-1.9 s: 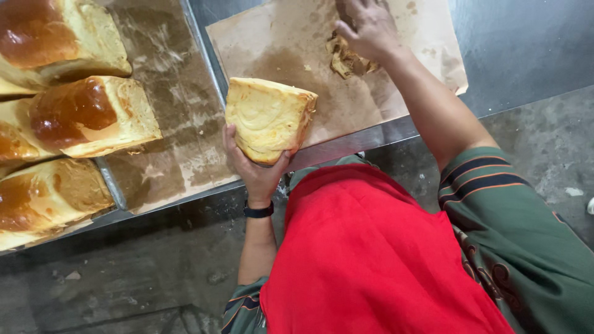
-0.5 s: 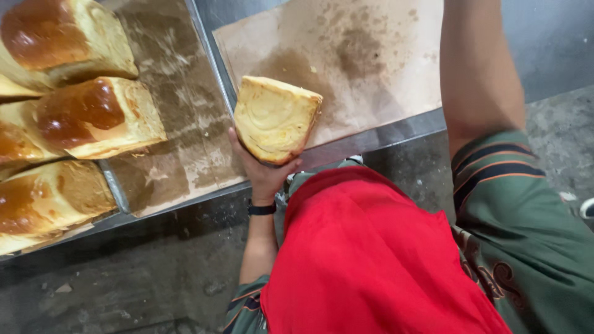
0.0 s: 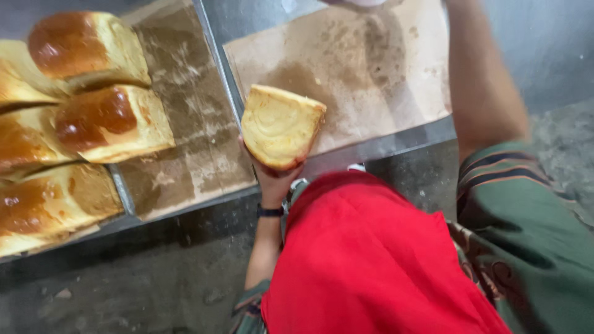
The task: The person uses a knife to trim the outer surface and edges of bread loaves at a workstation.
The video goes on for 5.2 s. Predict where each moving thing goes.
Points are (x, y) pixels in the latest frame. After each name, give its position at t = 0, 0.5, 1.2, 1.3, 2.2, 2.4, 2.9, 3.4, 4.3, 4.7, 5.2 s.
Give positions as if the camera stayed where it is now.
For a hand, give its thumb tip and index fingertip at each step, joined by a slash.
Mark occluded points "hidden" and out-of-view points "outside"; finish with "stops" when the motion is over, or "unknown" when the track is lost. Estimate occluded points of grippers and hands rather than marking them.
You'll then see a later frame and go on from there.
bread loaf with pale swirled ends: (281, 128) (284, 103) (265, 140) (262, 138) (305, 109) (307, 92) (320, 46) (337, 55) (321, 73) (320, 55) (326, 67)
knife with yellow and green handle: hidden hidden hidden hidden hidden hidden hidden outside outside outside (431, 19)
left hand: (305, 161)/(242, 137) (301, 147)/(242, 127) (268, 179)/(236, 166) (256, 178)/(233, 162) (301, 159)/(254, 128) (311, 145)/(259, 98) (318, 96)/(274, 55) (331, 89)/(287, 51) (317, 106)/(276, 71) (322, 101)/(272, 63) (340, 111)/(284, 61)
right hand: (413, 6)/outside (395, 78)/(400, 54) (369, 111)/(363, 93) (340, 138)/(324, 119) (321, 73)/(313, 51) (333, 29)/(328, 13) outside outside outside outside (430, 53)/(420, 22)

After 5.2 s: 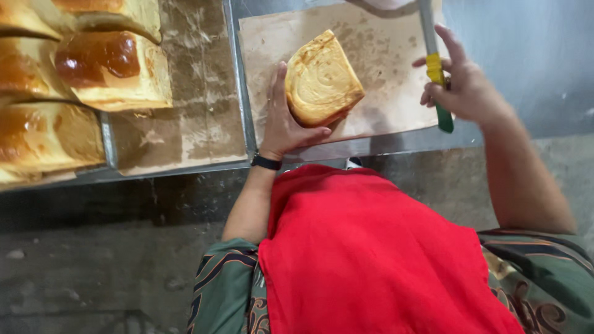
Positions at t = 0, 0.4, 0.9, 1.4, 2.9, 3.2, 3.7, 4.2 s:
bread loaf with pale swirled ends: (322, 81) (327, 89) (330, 89) (329, 91) (333, 92) (329, 88) (337, 89) (336, 89)
knife with yellow and green handle: (432, 56) (355, 68) (358, 73) (393, 80) (401, 33) (405, 61) (412, 111) (390, 100)
left hand: (329, 129)/(279, 65) (333, 127)/(291, 73) (333, 126)/(296, 73) (333, 127)/(302, 76) (333, 128)/(296, 72) (329, 113)/(287, 67) (339, 112)/(298, 66) (338, 115)/(298, 70)
right hand: (427, 88)/(421, 56) (376, 82)/(366, 65) (377, 84)/(380, 73) (405, 89)/(409, 84) (374, 37)/(378, 38) (397, 74)/(401, 64) (422, 118)/(426, 113) (405, 109)/(413, 101)

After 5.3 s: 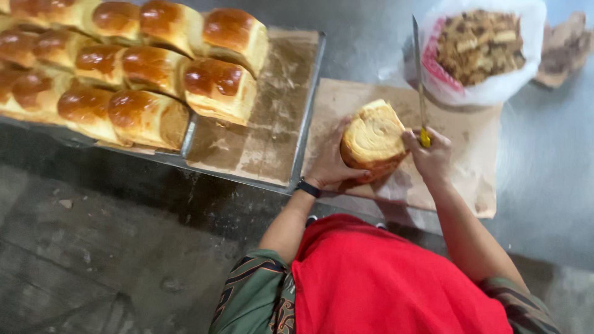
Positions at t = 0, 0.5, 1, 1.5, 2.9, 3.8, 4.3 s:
bread loaf with pale swirled ends: (375, 139) (353, 127) (360, 140) (353, 148) (361, 156) (369, 135) (366, 137)
knife with yellow and green handle: (422, 113) (438, 100) (420, 128) (370, 122) (419, 143) (426, 128) (418, 128)
left hand: (370, 170)/(348, 116) (318, 128)/(325, 114) (330, 137)/(328, 121) (333, 150)/(323, 133) (362, 197)/(321, 147) (364, 182)/(325, 135) (362, 174)/(321, 127)
right hand: (405, 134)/(408, 132) (421, 108)/(428, 105) (396, 132)/(403, 119) (360, 130)/(368, 125) unknown

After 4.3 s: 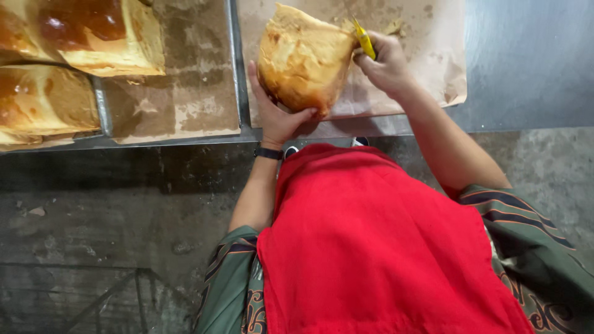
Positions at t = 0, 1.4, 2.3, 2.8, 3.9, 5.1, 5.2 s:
bread loaf with pale swirled ends: (305, 60) (304, 84) (298, 85) (308, 58) stops
knife with yellow and green handle: (360, 32) (364, 72) (324, 20) (335, 77) (403, 82) (404, 79) (411, 84)
left hand: (313, 108)/(248, 63) (272, 71)/(278, 54) (300, 131)/(257, 63) (321, 92)/(263, 53) stops
right hand: (357, 53)/(351, 47) (395, 73)/(389, 64) (341, 31)/(338, 32) (369, 90)/(372, 77) (422, 97)/(429, 85) (424, 98)/(429, 89) (432, 105)/(437, 100)

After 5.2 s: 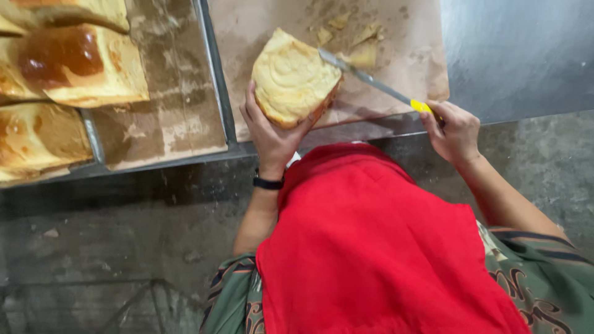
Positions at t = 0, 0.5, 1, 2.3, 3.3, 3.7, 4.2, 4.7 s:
bread loaf with pale swirled ends: (295, 79) (294, 98) (237, 122) (230, 122) (148, 137) (178, 123) (181, 125) (183, 123)
bread loaf with dark glossy top and browned end: (84, 65) (84, 65) (84, 65) (84, 65) (84, 65) (84, 65) (84, 65) (173, 52)
knife with yellow and green handle: (399, 96) (338, 44) (321, 47) (311, 52) (423, 34) stops
left hand: (313, 115)/(251, 83) (314, 121)/(251, 63) (251, 151)/(188, 112) (239, 143)/(186, 113) (192, 156)/(160, 153) (216, 144)/(172, 139) (222, 148)/(158, 137) (204, 154)/(163, 134)
right hand: (423, 112)/(428, 106) (325, 76)/(327, 77) (344, 60)/(348, 40) (339, 47)/(331, 42) (209, 105)/(168, 105) (222, 89)/(202, 68) (234, 90)/(222, 75) unknown

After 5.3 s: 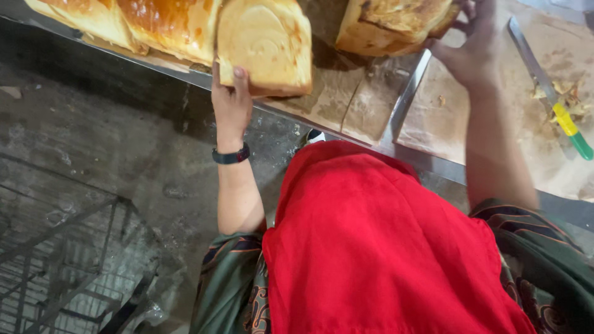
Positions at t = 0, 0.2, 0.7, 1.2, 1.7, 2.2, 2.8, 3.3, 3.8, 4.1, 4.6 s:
bread loaf with pale swirled ends: (265, 46) (262, 46) (293, 27) stops
bread loaf with dark glossy top and browned end: (394, 22) (390, 23) (396, 33) (445, 33) (430, 42) (429, 69) (487, 99) (488, 99) (490, 100) (487, 103) (487, 104)
knife with yellow and green handle: (552, 95) (552, 95) (552, 95) (552, 95) (482, 49) (529, 18) (526, 94) (543, 125) (542, 103) (553, 131) (532, 144)
left hand: (240, 69)/(235, 59) (244, 68)/(231, 56) (400, 44)/outside (431, 44)/outside (439, 69)/(394, 2) (430, 118)/(372, 80) (450, 96)/(458, 53) (452, 95)/(462, 54) (448, 97)/(464, 58) (449, 97)/(465, 57) (446, 103)/(462, 65)
right hand: (423, 42)/outside (423, 42)/outside (443, 12)/(420, 18) (450, 103)/(463, 67) (490, 81)/(495, 62) (476, 60)/(474, 35) (519, 125)/(529, 108) (531, 146)/(545, 134) (525, 135)/(537, 120) (533, 150)/(545, 137) (525, 171)/(530, 160)

